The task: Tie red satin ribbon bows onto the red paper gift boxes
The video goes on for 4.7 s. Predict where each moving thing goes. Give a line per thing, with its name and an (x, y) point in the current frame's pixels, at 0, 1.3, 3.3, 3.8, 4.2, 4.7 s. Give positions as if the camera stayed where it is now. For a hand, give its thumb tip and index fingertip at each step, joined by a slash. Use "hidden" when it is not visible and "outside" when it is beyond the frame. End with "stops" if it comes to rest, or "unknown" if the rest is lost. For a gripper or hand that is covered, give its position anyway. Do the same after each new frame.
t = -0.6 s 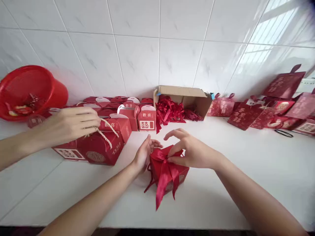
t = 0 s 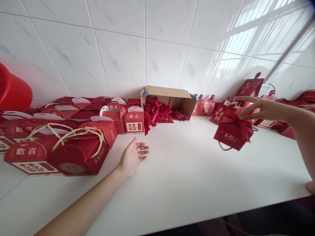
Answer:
red gift box with gold rope handles: (79, 153) (149, 169) (161, 145) stops
red satin ribbon: hidden hidden (197, 131) (191, 147) (190, 148) (187, 149)
left hand: (137, 138)/(144, 145) (145, 185)/(144, 155) (160, 162)/(154, 135) (161, 163)/(154, 136) stops
right hand: (240, 117)/(237, 118) (209, 107)/(208, 106) (199, 104)/(197, 100) (173, 134)/(168, 130) (172, 136)/(167, 133) (167, 139)/(157, 136)

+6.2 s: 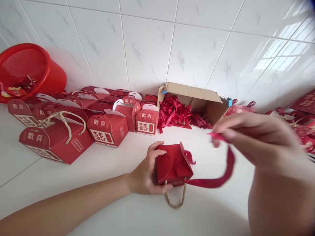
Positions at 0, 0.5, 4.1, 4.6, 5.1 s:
red satin ribbon: hidden (191, 182) (193, 151) (182, 152) (178, 157)
left hand: (169, 188)/(168, 153) (170, 193)/(162, 150) (143, 176)/(148, 150) (161, 146)/(152, 150) (159, 164)/(156, 160)

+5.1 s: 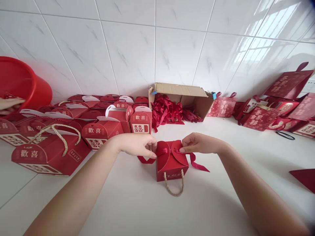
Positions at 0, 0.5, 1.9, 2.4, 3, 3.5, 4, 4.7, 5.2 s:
red gift box with gold rope handles: (171, 161) (171, 160) (175, 164) (175, 164) (164, 165) (165, 165) (165, 163) (158, 164) (166, 167)
red satin ribbon: (173, 150) (174, 149) (177, 147) (177, 146) (166, 145) (166, 146) (167, 146) (162, 147) (168, 151)
left hand: (157, 159)/(154, 157) (162, 152)/(150, 153) (84, 52)/(129, 88) (154, 83)/(144, 60) (141, 77)/(139, 78) (149, 80)/(144, 76) (140, 74)/(140, 74) (134, 70)/(134, 72) (151, 75)/(149, 79)
right hand: (180, 151)/(194, 151) (183, 152)/(190, 150) (274, 84)/(227, 103) (214, 90)/(220, 75) (213, 84)/(208, 92) (212, 84)/(207, 92) (217, 83)/(211, 92) (225, 83)/(223, 86) (225, 84)/(228, 89)

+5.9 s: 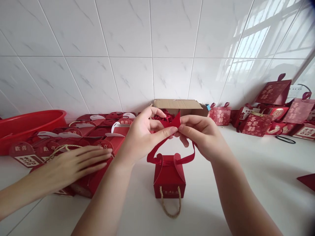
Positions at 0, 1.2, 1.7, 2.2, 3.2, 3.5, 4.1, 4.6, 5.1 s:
red gift box with gold rope handles: (169, 178) (169, 178) (169, 178) (169, 178) (169, 178) (169, 178) (175, 180) (178, 182) (178, 182)
red satin ribbon: (170, 126) (163, 132) (171, 165) (170, 167) (170, 165) (172, 166) (176, 170) (180, 169) (184, 159)
left hand: (177, 127)/(165, 119) (162, 108)/(168, 114) (120, 157)/(133, 153) (162, 166)/(157, 163) (166, 168)/(160, 169) (164, 167)/(158, 175) (166, 175)/(149, 175) (172, 170)/(165, 155) (177, 155)/(173, 142)
right hand: (177, 126)/(175, 129) (176, 131)/(169, 133) (223, 163)/(227, 168) (181, 172)/(180, 153) (180, 166)/(182, 160) (186, 164)/(193, 177) (191, 167)/(199, 174) (199, 162)/(199, 173) (191, 164)/(184, 161)

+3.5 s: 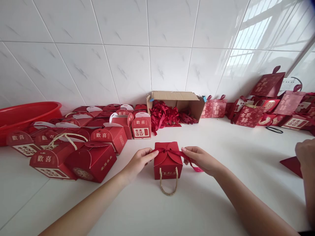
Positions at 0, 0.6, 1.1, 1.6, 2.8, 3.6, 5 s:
red gift box with gold rope handles: (168, 161) (171, 163) (173, 163) (173, 164) (171, 170) stops
red satin ribbon: (168, 151) (171, 155) (175, 153) (179, 144) (167, 152) (172, 154) (172, 156)
left hand: (161, 152)/(155, 160) (162, 159)/(146, 160) (168, 154)/(161, 141) (172, 141)/(169, 129) (163, 151)/(155, 163) (169, 150)/(167, 152) (169, 154)/(168, 153)
right hand: (181, 149)/(187, 161) (185, 152)/(193, 158) (192, 145)/(192, 155) (185, 147)/(179, 146) (172, 152)/(170, 156) (172, 151)/(174, 156) (173, 151)/(171, 162)

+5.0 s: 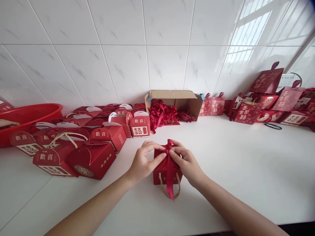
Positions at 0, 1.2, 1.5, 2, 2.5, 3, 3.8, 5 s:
red gift box with gold rope handles: (167, 168) (164, 174) (163, 175) (162, 174) (162, 175) (162, 175) (164, 177) (167, 177)
red satin ribbon: (168, 153) (164, 157) (161, 160) (164, 159) (158, 168) (158, 168) (156, 167) (164, 160)
left hand: (165, 151)/(165, 149) (160, 154)/(161, 155) (160, 155)/(162, 153) (160, 151)/(163, 147) (157, 151)/(159, 154) (163, 158)/(158, 163) (167, 154)/(155, 158) (168, 159)/(167, 160)
right hand: (169, 148)/(167, 158) (173, 153)/(163, 147) (172, 155)/(159, 159) (172, 164)/(154, 164) (171, 164)/(159, 172) (169, 166)/(159, 172) (173, 165)/(161, 173) (178, 155)/(174, 150)

